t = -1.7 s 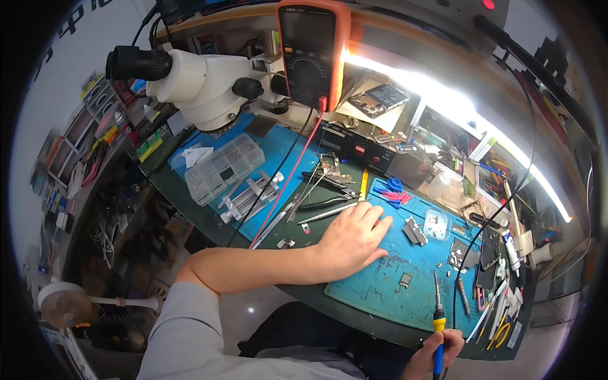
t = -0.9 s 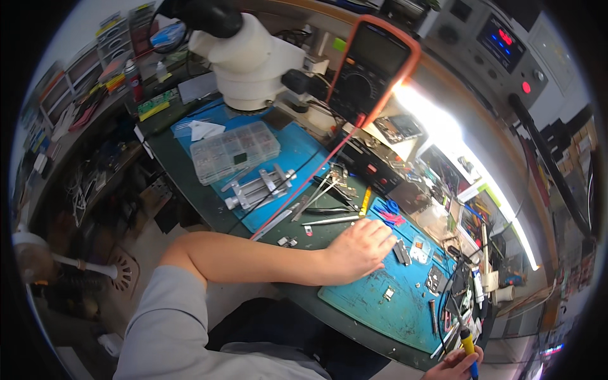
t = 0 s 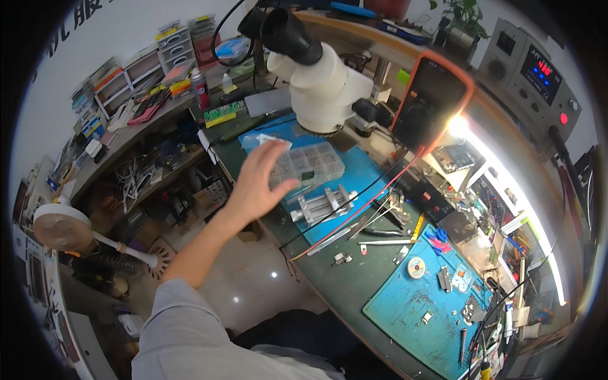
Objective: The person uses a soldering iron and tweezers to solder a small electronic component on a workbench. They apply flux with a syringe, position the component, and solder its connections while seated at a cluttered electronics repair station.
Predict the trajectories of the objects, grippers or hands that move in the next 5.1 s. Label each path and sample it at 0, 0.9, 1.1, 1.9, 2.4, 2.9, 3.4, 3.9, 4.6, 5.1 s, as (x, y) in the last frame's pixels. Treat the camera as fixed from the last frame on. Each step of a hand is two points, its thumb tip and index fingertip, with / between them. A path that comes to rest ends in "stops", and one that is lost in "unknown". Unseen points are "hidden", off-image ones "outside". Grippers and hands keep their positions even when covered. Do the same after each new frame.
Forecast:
yellow and blue soldering iron: (485, 371) outside outside outside outside (454, 373) (450, 372) (448, 371) (447, 368) (461, 365)
clear plastic compartment box: (306, 167) (291, 154) (294, 154) (301, 150) (294, 154) stops
small spool of desoldering wick: (416, 268) (416, 268) (416, 268) (416, 268) (416, 268) (416, 268) (416, 268) hidden hidden (404, 321)
left hand: (295, 186)/(286, 145) (272, 169)/(284, 152) (263, 170)/(285, 161) (261, 156)/(268, 143) (244, 140)/(248, 128) (375, 233)/(385, 227) (391, 207)/(396, 198) (410, 280)/(424, 266) (430, 305)/(430, 303) (419, 324)/(415, 327)
right hand: outside/(489, 377) outside outside outside outside outside/(459, 375) outside/(455, 375) outside/(455, 373) outside/(451, 373) outside/(444, 372)

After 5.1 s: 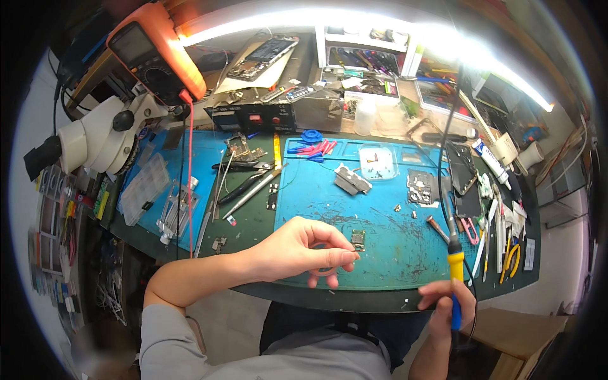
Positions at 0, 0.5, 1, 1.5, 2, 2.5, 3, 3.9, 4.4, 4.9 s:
yellow and blue soldering iron: (456, 264) (398, 230) (414, 229) hidden hidden outside hidden hidden hidden hidden
small spool of desoldering wick: (322, 267) (319, 263) (315, 260) (317, 241) (313, 236) (309, 236) (305, 242) stops
left hand: (349, 256)/(353, 258) (348, 273)/(349, 271) (343, 268)/(343, 270) (342, 229)/(348, 234) (339, 210)/(355, 220) (333, 209)/(348, 216) (326, 221)/(327, 223) stops
right hand: (437, 306)/(439, 284) (360, 276)/(375, 264) (382, 268)/(390, 252) unknown

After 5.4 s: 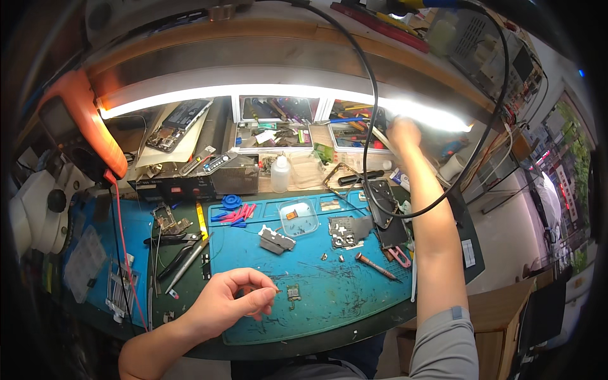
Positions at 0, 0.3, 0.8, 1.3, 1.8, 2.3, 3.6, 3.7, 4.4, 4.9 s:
small spool of desoldering wick: (250, 302) (248, 299) (250, 295) (253, 289) (249, 296) (252, 298) (334, 313) (334, 314) (354, 337) (335, 337)
black snips: hidden hidden hidden (372, 298) (299, 295) (299, 299) (357, 333) (358, 333) (349, 349) (367, 326)
left hand: (270, 294)/(273, 293) (270, 290)/(272, 292) (270, 280)/(271, 284) (262, 266)/(264, 268) (261, 273)/(265, 274) (263, 276)/(268, 276) (333, 331)/(347, 305) (335, 332)/(350, 308) (352, 352)/(368, 315) (332, 353)/(344, 332)
right hand: (381, 127)/(393, 124) (379, 133)/(389, 132) (410, 129)/(414, 123) (368, 320)/(347, 285) (288, 311)/(283, 282) (286, 311)/(281, 287) (346, 337)/(346, 322) (346, 338)/(345, 324) (337, 354)/(344, 342) (359, 331)/(363, 317)

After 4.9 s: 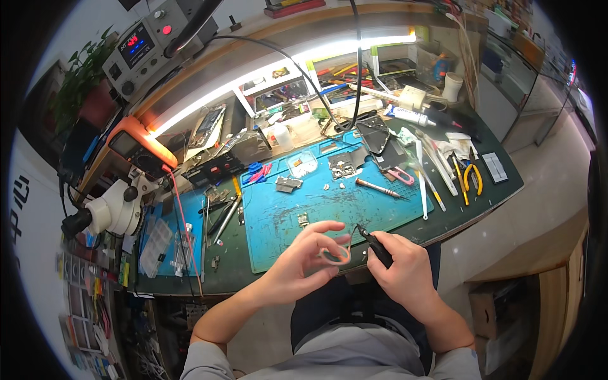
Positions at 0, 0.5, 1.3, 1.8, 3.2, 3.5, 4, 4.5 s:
small spool of desoldering wick: (335, 255) (321, 252) (329, 255) (332, 257) hidden hidden hidden hidden
black snips: (377, 249) (371, 262) (376, 269) (376, 272) (367, 284) (363, 285) (366, 295) (436, 180)
left hand: (337, 274)/(342, 249) (344, 247)/(346, 243) (354, 253)/(354, 255) (358, 256)/(358, 258) (319, 205)/(325, 211) (314, 210)/(320, 216) (308, 207)/(315, 213) (290, 192)/(296, 194)
right hand: (369, 255)/(371, 240) (363, 266)/(361, 249) (367, 277)/(362, 264) (367, 281)/(356, 271) (376, 276)/(369, 267) (374, 273)/(365, 267) (373, 291)/(363, 278) (430, 186)/(444, 166)

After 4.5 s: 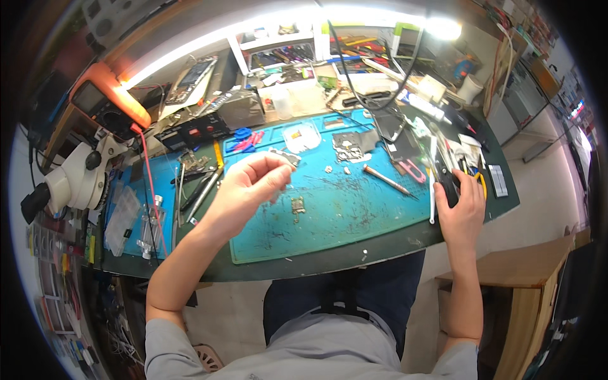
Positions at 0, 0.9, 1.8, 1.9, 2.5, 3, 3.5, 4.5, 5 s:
flux syringe with pink tip: hidden hidden hidden hidden hidden hidden hidden (404, 214) (346, 229)
left hand: (288, 172)/(293, 175) (297, 208)/(298, 201) (300, 205)/(297, 201) (301, 208)/(300, 204) (306, 215)/(306, 210) (306, 217)/(306, 213) (301, 214)/(297, 209) (289, 239)/(286, 231) (290, 239)/(285, 234)
right hand: (435, 186)/(454, 170) (322, 208)/(321, 205) (332, 197)/(327, 190) (330, 200)/(324, 197) (324, 209)/(321, 210) (320, 213)/(325, 212) (429, 162)/(428, 159) (406, 225)/(412, 205) (358, 217)/(354, 200)

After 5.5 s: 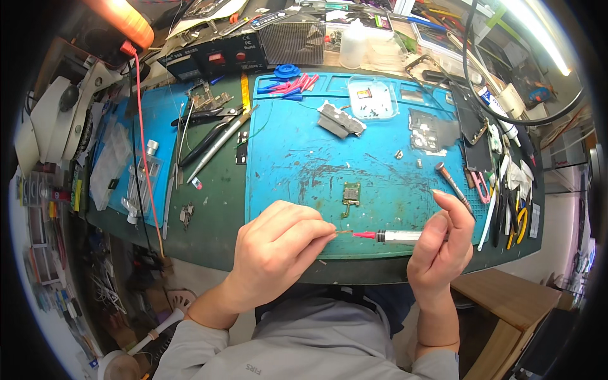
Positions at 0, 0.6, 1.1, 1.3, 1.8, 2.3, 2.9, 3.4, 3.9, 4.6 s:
right hand: (439, 217)/(439, 188) (441, 219)/(440, 194) (439, 219)/(442, 196) (441, 219)/(440, 197) (443, 223)/(442, 200) (441, 223)/(441, 199) (441, 224)/(441, 198) (434, 225)/(437, 205) stops

